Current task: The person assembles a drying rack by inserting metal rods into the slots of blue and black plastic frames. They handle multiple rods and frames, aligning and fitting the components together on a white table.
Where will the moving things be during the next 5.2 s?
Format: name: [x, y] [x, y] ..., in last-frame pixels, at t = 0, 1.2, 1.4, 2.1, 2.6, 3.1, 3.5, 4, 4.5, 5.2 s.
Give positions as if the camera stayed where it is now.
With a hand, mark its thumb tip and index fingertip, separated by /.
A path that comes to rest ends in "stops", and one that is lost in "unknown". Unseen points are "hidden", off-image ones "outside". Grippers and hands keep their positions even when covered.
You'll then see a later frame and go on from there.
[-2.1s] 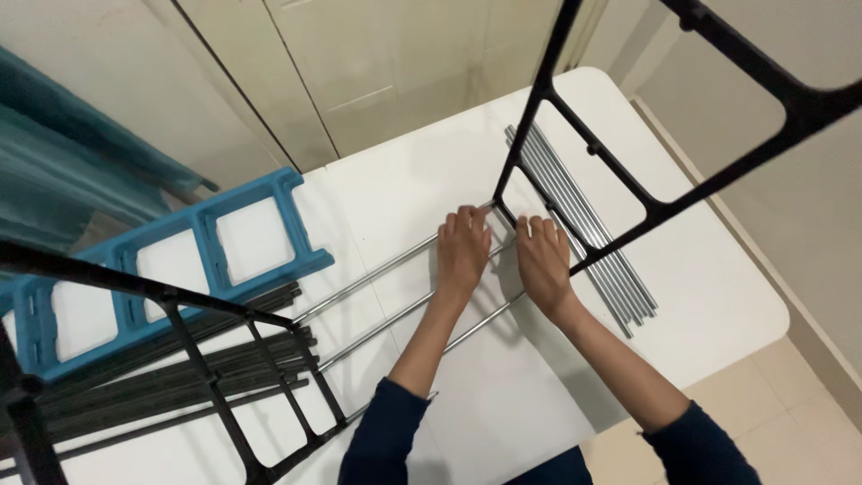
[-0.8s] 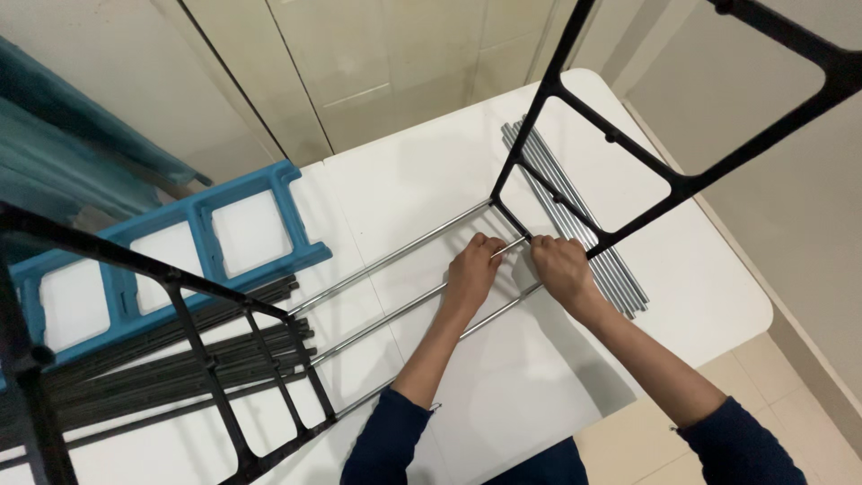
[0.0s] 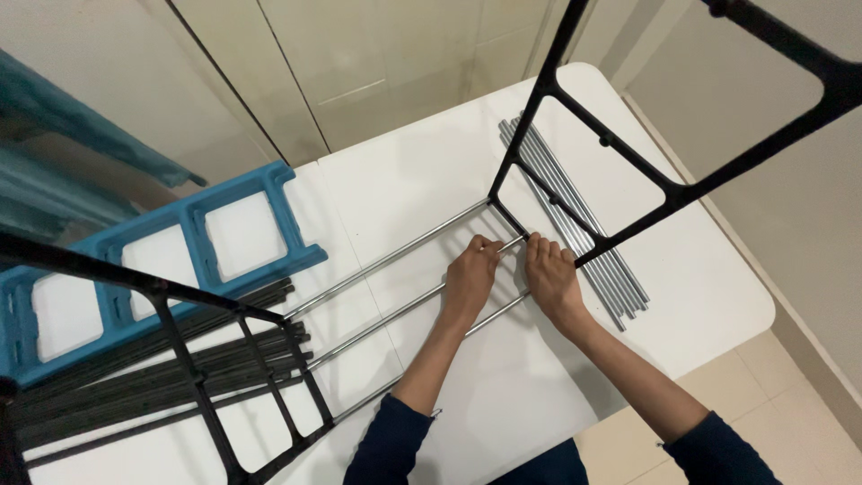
left hand: [497, 255]/[503, 245] [497, 257]/[500, 246] [500, 256]/[500, 247] [497, 261]/[506, 247] [499, 251]/[502, 240] [539, 296]/[540, 273] [540, 292]/[543, 278] [538, 291]/[545, 277] [539, 291]/[550, 276] [542, 292]/[540, 276]
right hand: [540, 264]/[539, 233] [542, 264]/[537, 235] [541, 263]/[535, 236] [526, 255]/[526, 237] [518, 279]/[510, 246] [578, 294]/[576, 276] [570, 281]/[572, 263] [573, 276]/[572, 263] [573, 275]/[572, 263] [576, 290]/[568, 269]

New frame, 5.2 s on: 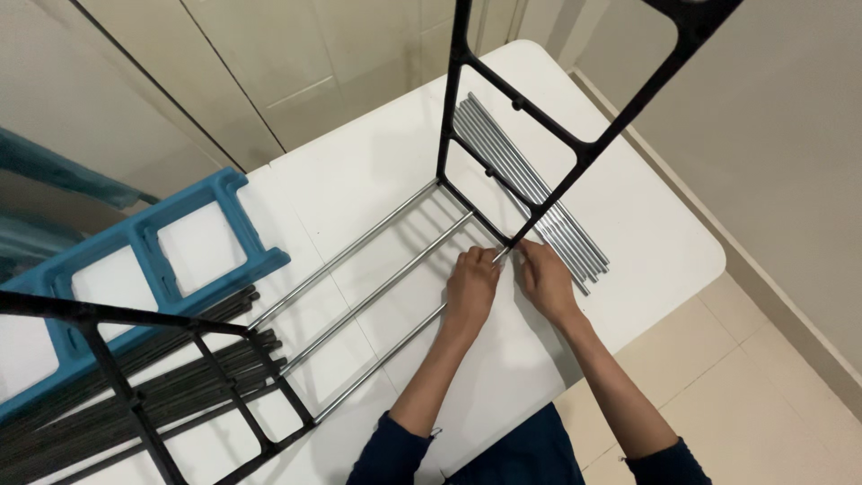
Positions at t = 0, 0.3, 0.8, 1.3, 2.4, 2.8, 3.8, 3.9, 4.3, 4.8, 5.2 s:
left hand: [498, 268]/[493, 253] [491, 268]/[491, 263] [493, 266]/[491, 259] [488, 264]/[486, 258] [436, 246]/[439, 241] [427, 221]/[418, 200] [409, 233]/[398, 206] [398, 247]/[388, 223] [362, 297]/[357, 299] [282, 320]/[239, 316] [269, 335]/[232, 330]
right hand: [529, 262]/[519, 243] [532, 265]/[520, 243] [519, 266]/[514, 245] [526, 263]/[517, 236] [484, 241]/[479, 204] [454, 219]/[464, 188] [434, 227]/[450, 187] [418, 247]/[429, 206] [387, 274]/[396, 270] [329, 304]/[316, 287] [279, 300]/[268, 298]

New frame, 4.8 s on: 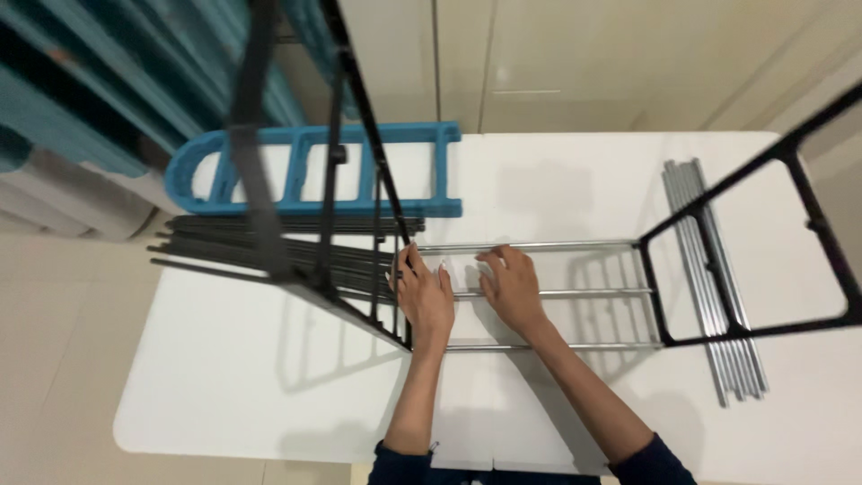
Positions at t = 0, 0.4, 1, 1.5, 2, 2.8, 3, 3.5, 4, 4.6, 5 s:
black plastic rack with metal rods: [531, 294] [525, 299] [523, 300] [521, 294] [521, 289] [478, 274] [468, 273] [468, 262] [471, 263] stops
silver metal rod: hidden hidden hidden hidden hidden hidden hidden hidden hidden [743, 283] [711, 275]
left hand: [441, 268]/[413, 246] [422, 274]/[398, 254] [429, 280]/[400, 257] [432, 287]/[401, 268] [502, 307]/[501, 279] [463, 293]/[466, 270] [451, 291]/[455, 268] [455, 282]/[454, 258] [485, 288]/[485, 263] [682, 351]/[696, 332] [698, 339]/[702, 313]
right hand: [482, 277]/[481, 257] [441, 251]/[434, 244] [457, 291]/[456, 273] [458, 294]/[456, 287] [544, 321]/[562, 285] [504, 302]/[515, 270] [493, 300]/[505, 265] [496, 288]/[505, 252] [513, 290]/[520, 256] [700, 358]/[715, 335] [712, 360]/[728, 340]

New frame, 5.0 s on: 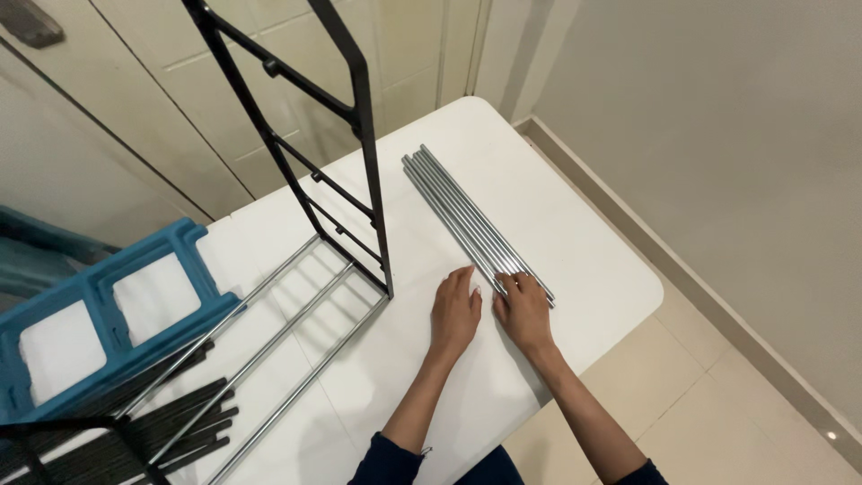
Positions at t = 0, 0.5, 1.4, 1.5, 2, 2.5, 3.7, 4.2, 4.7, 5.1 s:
silver metal rod: [465, 233] [464, 230] [487, 204] [452, 207] [275, 251] [233, 283] [256, 300] [233, 314] [216, 306] [201, 302]
left hand: [477, 289]/[470, 267] [478, 289]/[474, 270] [440, 287]/[442, 273] [413, 291]/[414, 278] [281, 308]/[275, 285] [214, 328]/[205, 310] [273, 261]/[270, 239] [260, 271]/[262, 250] [260, 264]/[270, 244] [242, 259]/[256, 238]
right hand: [499, 297]/[500, 276] [503, 286]/[504, 274] [434, 296]/[433, 283] [412, 298]/[413, 287] [311, 323]/[309, 305] [264, 264]/[268, 240] [290, 237]/[292, 235] [328, 215]/[325, 193] [332, 209]/[324, 191] [330, 207]/[324, 192]

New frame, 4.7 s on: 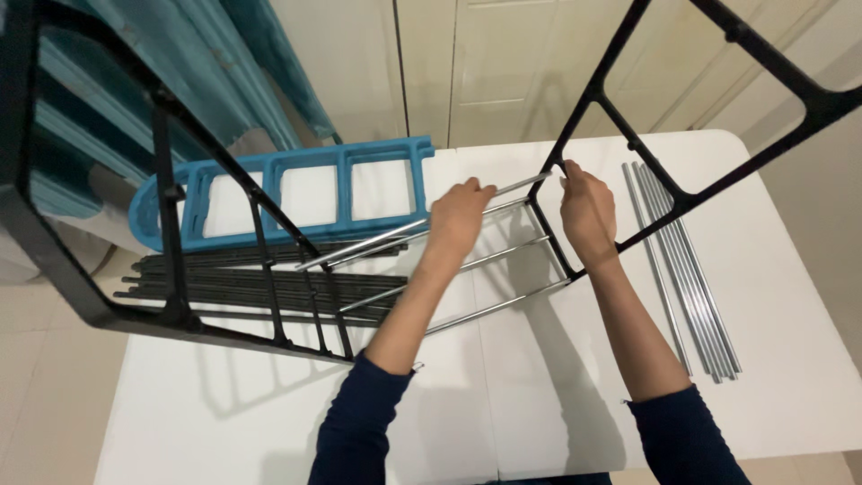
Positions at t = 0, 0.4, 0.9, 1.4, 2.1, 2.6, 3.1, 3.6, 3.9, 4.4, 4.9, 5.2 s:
silver metal rod: [424, 222] [420, 214] [421, 218] [422, 216] [422, 215] [421, 214] [422, 214] [419, 210] [420, 210] [422, 214] [425, 218] [446, 221]
left hand: [479, 203]/[493, 190] [471, 193]/[488, 179] [477, 191]/[492, 177] [476, 191]/[492, 179] [481, 188]/[491, 180] [481, 186]/[493, 178] [481, 187]/[494, 175] [485, 185]/[495, 176] [486, 187]/[495, 177] [488, 187]/[498, 178] [491, 189]/[499, 181] [512, 204]/[522, 195]
right hand: [566, 181]/[565, 162] [565, 179]/[564, 163] [565, 180]/[565, 164] [566, 179]/[566, 164] [566, 181]/[564, 165] [567, 179]/[565, 164] [564, 178]/[564, 164] [562, 180]/[564, 164] [558, 171]/[562, 161] [561, 172]/[558, 168] [559, 171]/[561, 175] [573, 204]/[593, 191]

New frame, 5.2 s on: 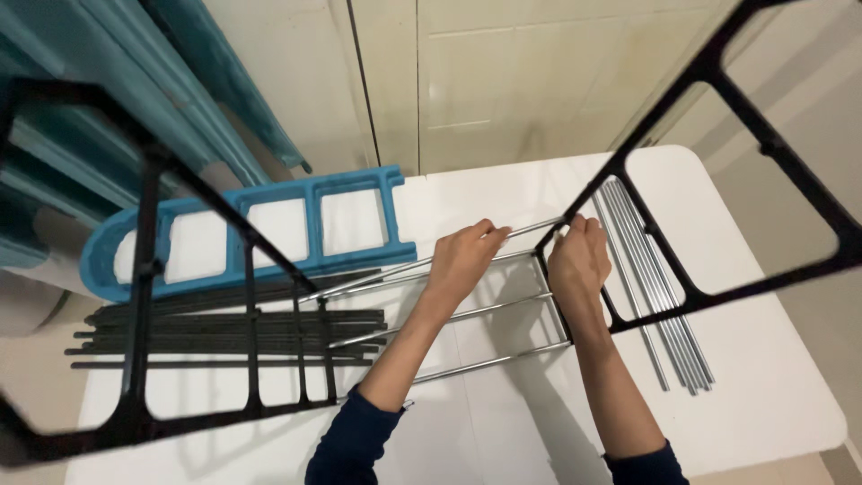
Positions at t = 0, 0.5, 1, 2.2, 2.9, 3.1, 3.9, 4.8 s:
black plastic rack with metal rods: [444, 319] [455, 332] [455, 332] [449, 334] [451, 334] [452, 335] [443, 325] [446, 319]
silver metal rod: [432, 260] [459, 270] [455, 267] [470, 256] [469, 256] [470, 259] [442, 245] [444, 241]
left hand: [499, 241]/[508, 232] [489, 273]/[504, 255] [366, 287]/[361, 270] [310, 277]/[306, 253] [316, 280]/[309, 257] [318, 280]/[311, 257] [325, 284]/[292, 271] [371, 266]/[358, 251]
right hand: [558, 236]/[577, 223] [499, 286]/[517, 246] [381, 286]/[372, 256] [364, 260]/[350, 253] [359, 260]/[352, 254] [360, 261]/[349, 254] [339, 266]/[329, 260] [428, 269]/[424, 243]

